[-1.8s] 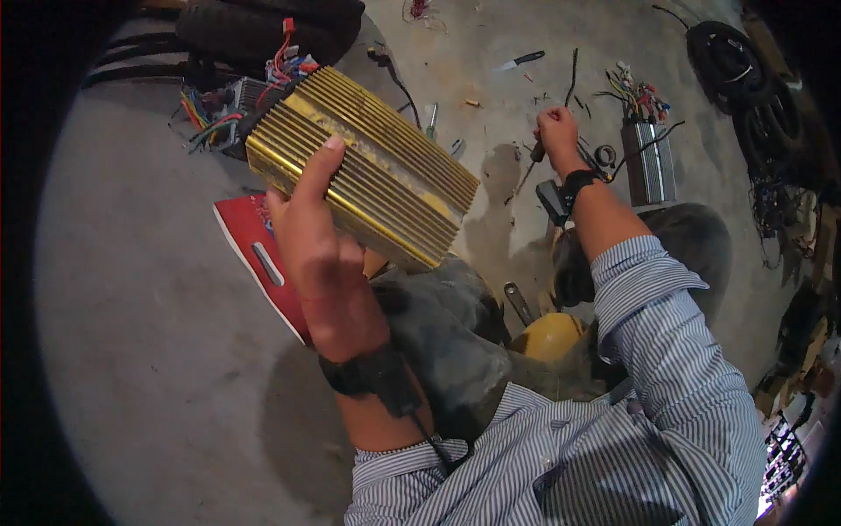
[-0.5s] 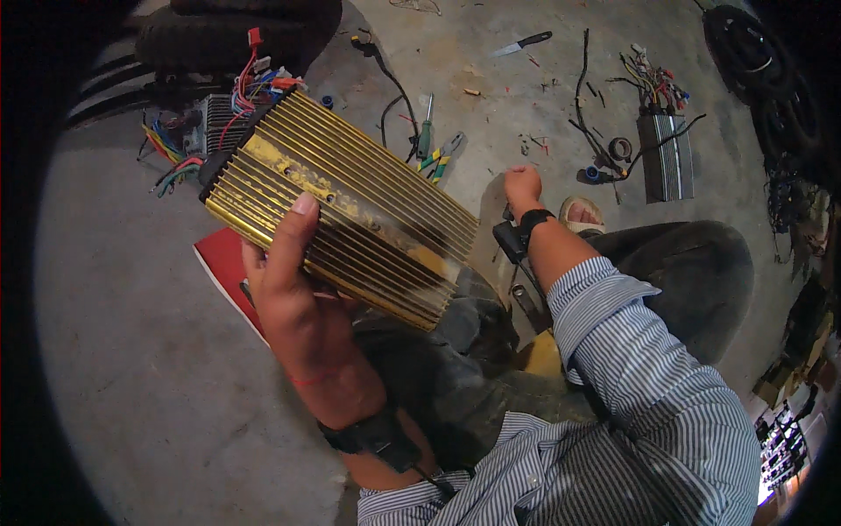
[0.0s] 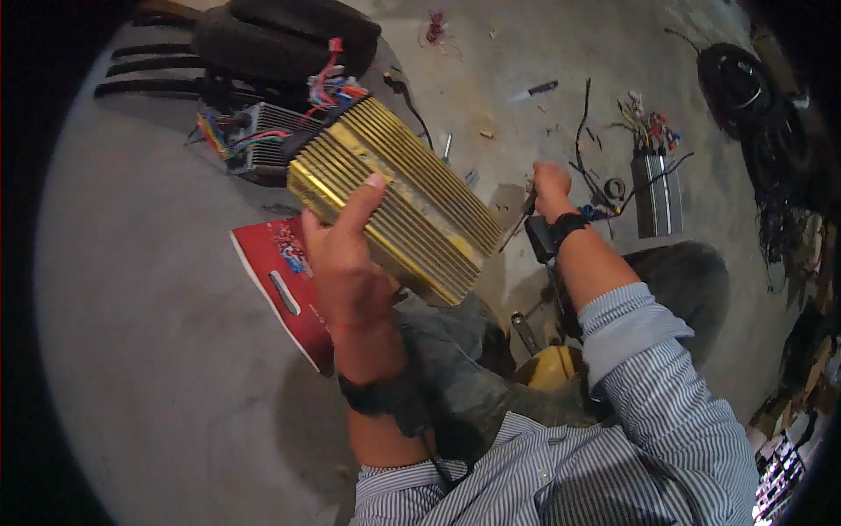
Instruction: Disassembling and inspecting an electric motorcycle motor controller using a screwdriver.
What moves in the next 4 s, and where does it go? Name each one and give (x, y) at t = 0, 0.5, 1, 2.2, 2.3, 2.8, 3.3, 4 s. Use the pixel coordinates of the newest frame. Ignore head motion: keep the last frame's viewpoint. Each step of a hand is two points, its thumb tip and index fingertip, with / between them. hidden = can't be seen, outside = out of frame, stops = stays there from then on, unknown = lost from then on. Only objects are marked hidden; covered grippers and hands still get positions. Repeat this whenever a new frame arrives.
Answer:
gold finned motor controller: (394, 200) (414, 217) (431, 222) (410, 226) (413, 225) (419, 221) stops
black and red screwdriver: (527, 208) (571, 119) (576, 182) (540, 258) (545, 251) (578, 235) (573, 242) (563, 203)
small metal screw: hidden hidden (456, 231) (440, 241) (442, 239) (445, 234) stops
left hand: (375, 183)/(355, 165) (385, 199)/(365, 176) (392, 201)/(389, 169) (388, 205)/(369, 177) (390, 206)/(371, 178) (390, 204)/(374, 174) stops
right hand: (529, 169)/(532, 168) (668, 56)/(654, 31) (675, 129)/(677, 111) (652, 334)/(653, 274) (618, 346)/(628, 245) (633, 351)/(698, 157) (673, 347)/(655, 156) (657, 292)/(610, 37)

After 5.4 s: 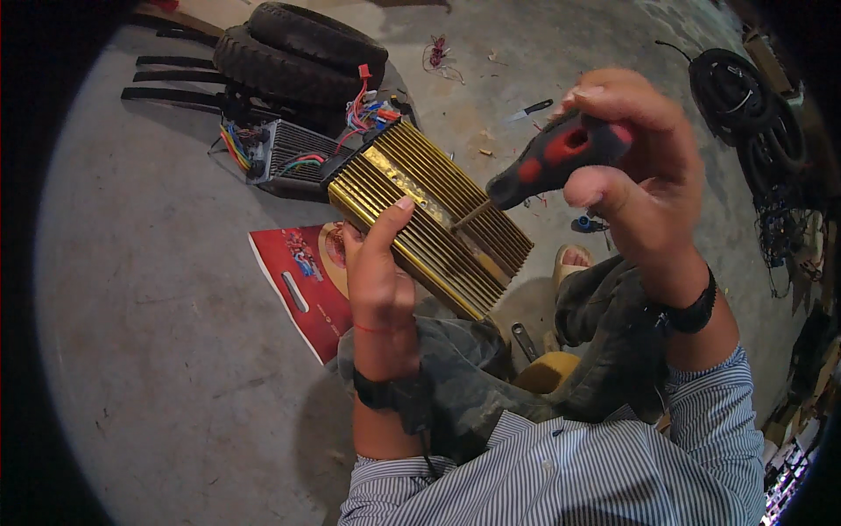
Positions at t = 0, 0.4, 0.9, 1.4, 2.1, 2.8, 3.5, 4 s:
black and red screwdriver: (532, 171) (540, 177) (541, 168) (534, 184) (545, 181) (546, 192) (540, 183) (536, 189)
right hand: (576, 199)/(568, 80) (569, 210)/(578, 80) (598, 211)/(570, 62) (591, 246)/(580, 111) (597, 219)/(599, 102) (594, 236)/(591, 113) (596, 246)/(581, 121) (595, 248)/(566, 120)

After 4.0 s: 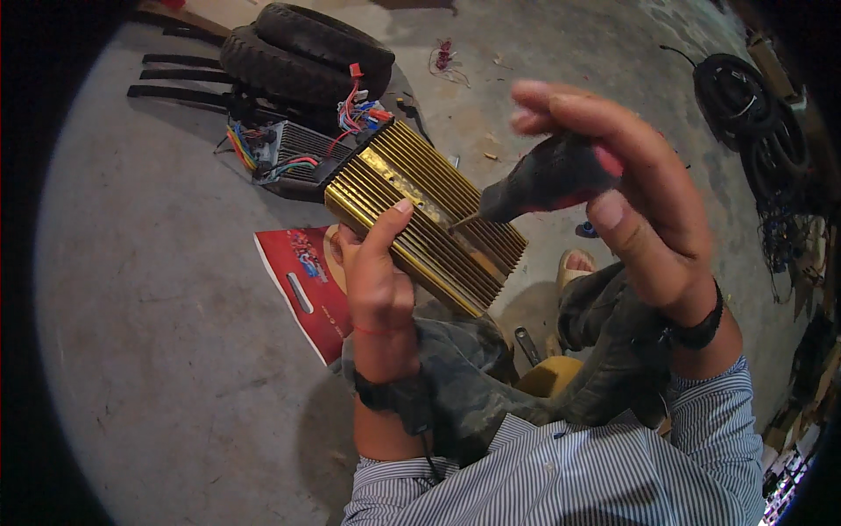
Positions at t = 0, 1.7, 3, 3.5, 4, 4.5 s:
right hand: (588, 249)/(557, 116) (580, 210)/(555, 88) (577, 256)/(558, 124) (592, 288)/(570, 146) (581, 262)/(557, 146) (571, 233)/(567, 104)

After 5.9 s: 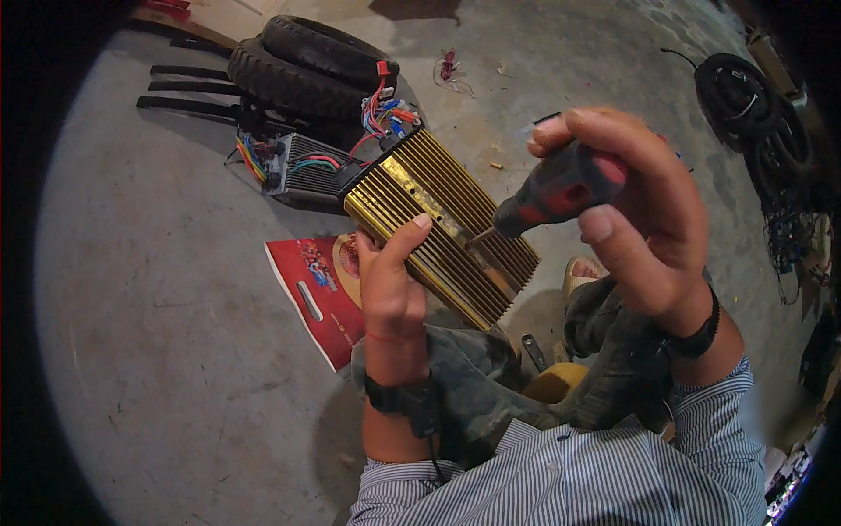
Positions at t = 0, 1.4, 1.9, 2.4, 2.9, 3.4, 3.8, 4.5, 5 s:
black and red screwdriver: (532, 205) (539, 202) (544, 197) (605, 186) (601, 162) (569, 145) (547, 225) (544, 248) (532, 261)
small metal screw: (469, 242) (474, 242) (472, 241) (494, 220) (508, 205) (525, 199) (520, 240) hidden hidden
left hand: (425, 222)/(408, 191) (424, 219)/(416, 186) (422, 219)/(414, 187) (413, 214)/(418, 187) (408, 211)/(408, 188) (400, 210)/(405, 192) (410, 201)/(390, 183) (402, 202)/(402, 185) (401, 204)/(400, 185)
right hand: (580, 254)/(565, 127) (568, 263)/(584, 80) (579, 242)/(578, 85) (692, 212)/(698, 144) (683, 155)/(675, 98) (589, 104)/(586, 87) (558, 204)/(573, 203) (550, 260)/(553, 248) (538, 273)/(542, 263)

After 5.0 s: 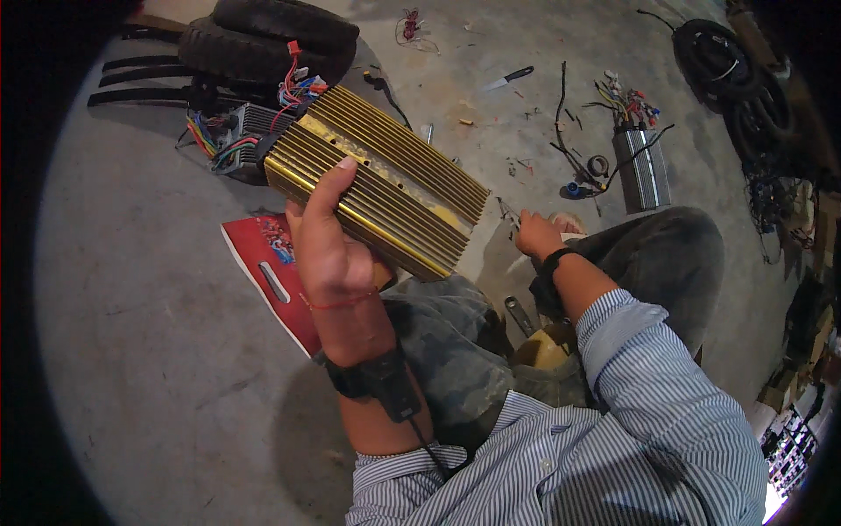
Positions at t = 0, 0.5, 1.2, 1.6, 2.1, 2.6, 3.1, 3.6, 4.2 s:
gold finned motor controller: (377, 183) (376, 180) (372, 187) (374, 185) (370, 186) (370, 185) (360, 192) (366, 186) (380, 146)
left hand: (342, 161)/(344, 141) (338, 169)/(348, 159) (329, 175)/(339, 163) (334, 173)/(344, 159) (329, 174)/(339, 160) (330, 175)/(342, 160) (334, 178)/(329, 163) (331, 177)/(323, 153) (423, 178)/(330, 145)
right hand: (521, 231)/(525, 220) (517, 221)/(520, 223) (493, 203)/(494, 204) (497, 205)/(499, 199) (491, 196)/(495, 198) (490, 194)/(494, 198) (484, 216)/(493, 224) (398, 87)/(419, 88) (422, 241)/(442, 93)

